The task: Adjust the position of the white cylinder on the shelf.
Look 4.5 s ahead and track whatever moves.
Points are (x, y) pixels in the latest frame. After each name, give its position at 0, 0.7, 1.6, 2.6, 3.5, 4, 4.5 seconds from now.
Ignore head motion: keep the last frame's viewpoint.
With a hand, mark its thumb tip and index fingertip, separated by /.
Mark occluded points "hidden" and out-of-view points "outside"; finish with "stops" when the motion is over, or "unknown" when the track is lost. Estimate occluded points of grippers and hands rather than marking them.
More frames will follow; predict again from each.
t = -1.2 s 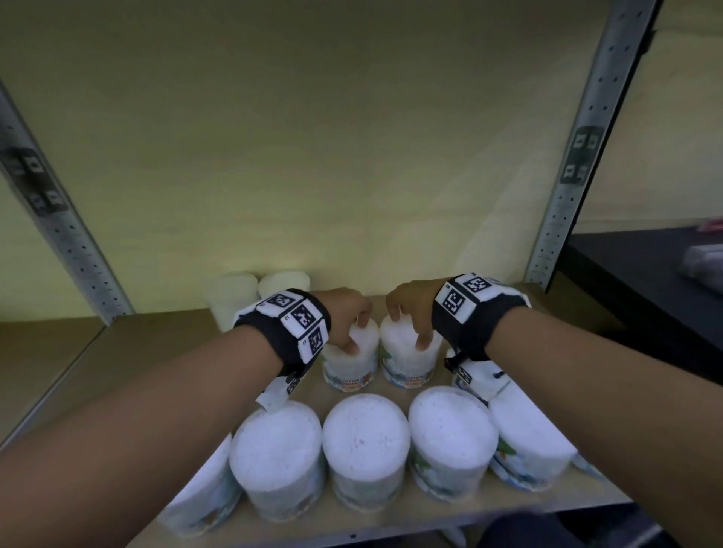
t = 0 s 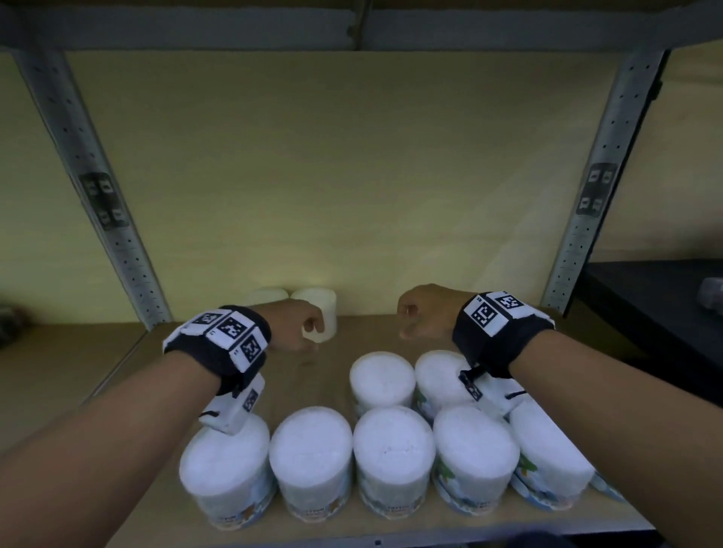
white cylindrical tub with printed label: (268, 302) (264, 316) stops
left hand: (320, 346)/(324, 327) (270, 307)/(269, 290) (273, 306)/(274, 291) (272, 307)/(274, 292) (273, 305)/(275, 291) (273, 307)/(275, 292) (266, 300)/(276, 287)
right hand: (400, 334)/(402, 321) (304, 302)/(313, 288) (322, 305)/(304, 292) (300, 309)/(318, 295) (300, 314)/(326, 298) (317, 311)/(305, 290) (315, 308)/(310, 297)

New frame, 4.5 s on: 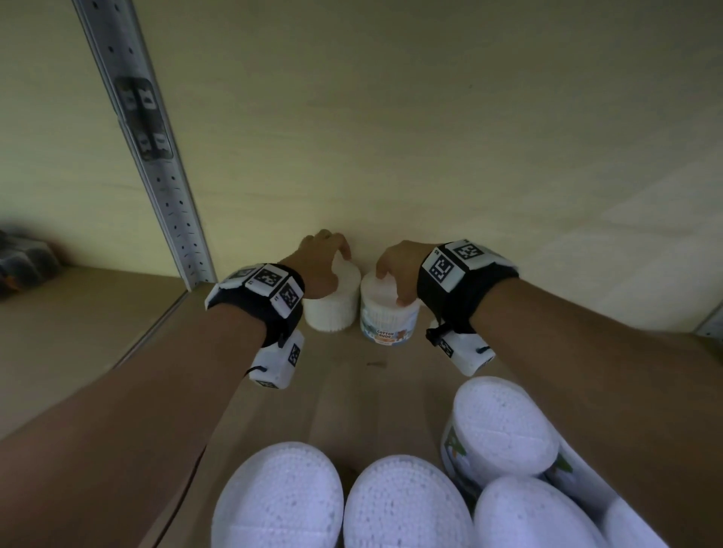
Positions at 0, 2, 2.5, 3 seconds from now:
white cylindrical tub with printed label: (332, 298) (332, 302) (330, 311) (319, 371)
white cylindrical tub with printed label: (389, 310) (389, 310) (390, 317) (391, 375)
left hand: (333, 276)/(346, 260) (342, 284)/(342, 260) (340, 295)/(344, 270) (330, 366)/(334, 327)
right hand: (393, 295)/(385, 279) (394, 290)/(387, 282) (399, 297)/(386, 277) (393, 360)/(390, 329)

